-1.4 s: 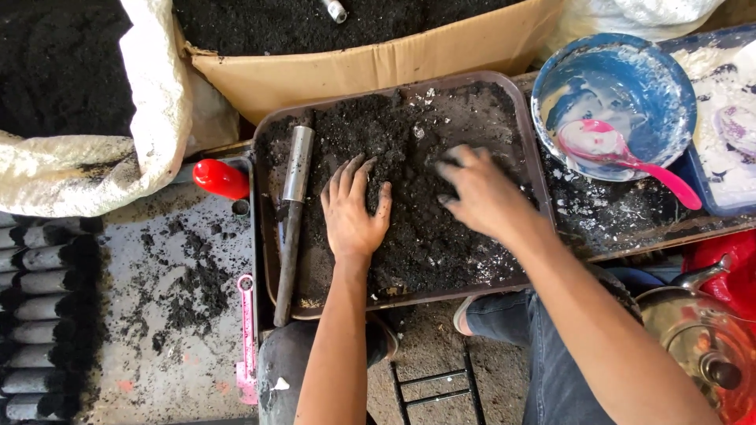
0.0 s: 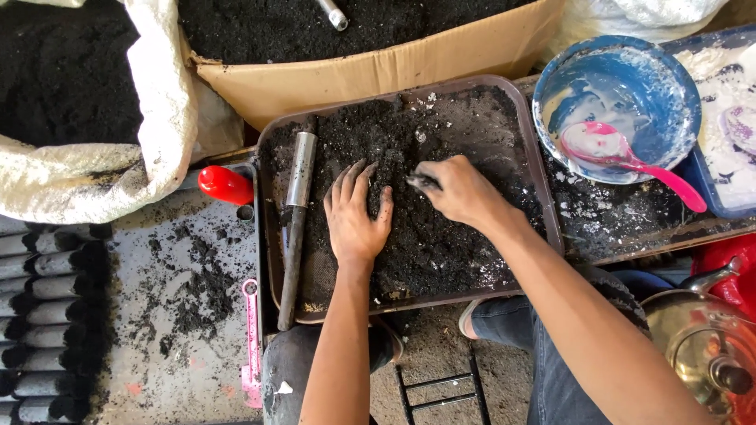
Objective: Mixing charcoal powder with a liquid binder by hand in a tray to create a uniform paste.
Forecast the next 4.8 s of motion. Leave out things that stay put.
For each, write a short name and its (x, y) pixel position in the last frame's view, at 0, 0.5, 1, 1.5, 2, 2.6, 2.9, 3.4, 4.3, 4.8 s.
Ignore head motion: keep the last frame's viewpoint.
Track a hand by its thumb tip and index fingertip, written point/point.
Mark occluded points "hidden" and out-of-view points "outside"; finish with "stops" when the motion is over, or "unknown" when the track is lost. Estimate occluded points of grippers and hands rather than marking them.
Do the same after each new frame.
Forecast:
small white binder lump: (421, 136) (421, 136) (421, 136) (400, 156) (379, 176) (396, 177) (391, 175) hidden hidden hidden
left hand: (388, 189)/(374, 168) (387, 189)/(375, 169) (387, 189)/(375, 169) (389, 188)/(375, 167) (376, 186)/(371, 168) stops
right hand: (422, 195)/(415, 177) (438, 156)/(437, 132) (439, 162)/(432, 135) (434, 152)/(431, 130) (387, 175)/(387, 164) (406, 187)/(402, 191) (401, 191)/(396, 177) (400, 183)/(391, 169) (429, 156)/(421, 141) (424, 152)/(419, 141)

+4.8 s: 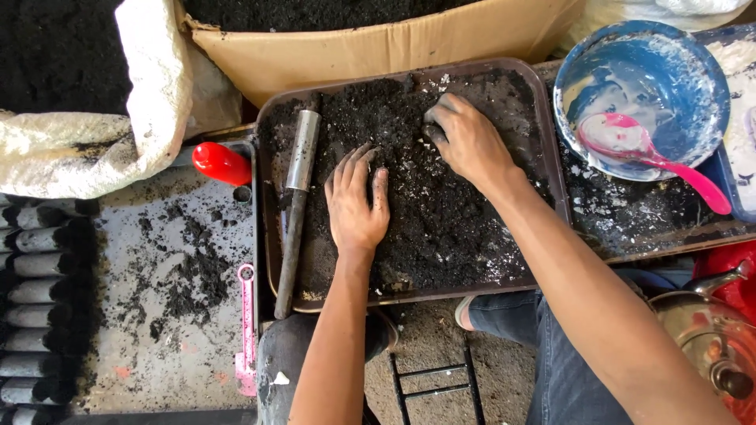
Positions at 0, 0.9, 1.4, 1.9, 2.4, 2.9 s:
right hand: (437, 138)/(433, 126) (416, 174)/(411, 167) (413, 186)/(400, 166) (451, 157)/(428, 131) (439, 136)/(434, 115) (439, 147)/(434, 128)

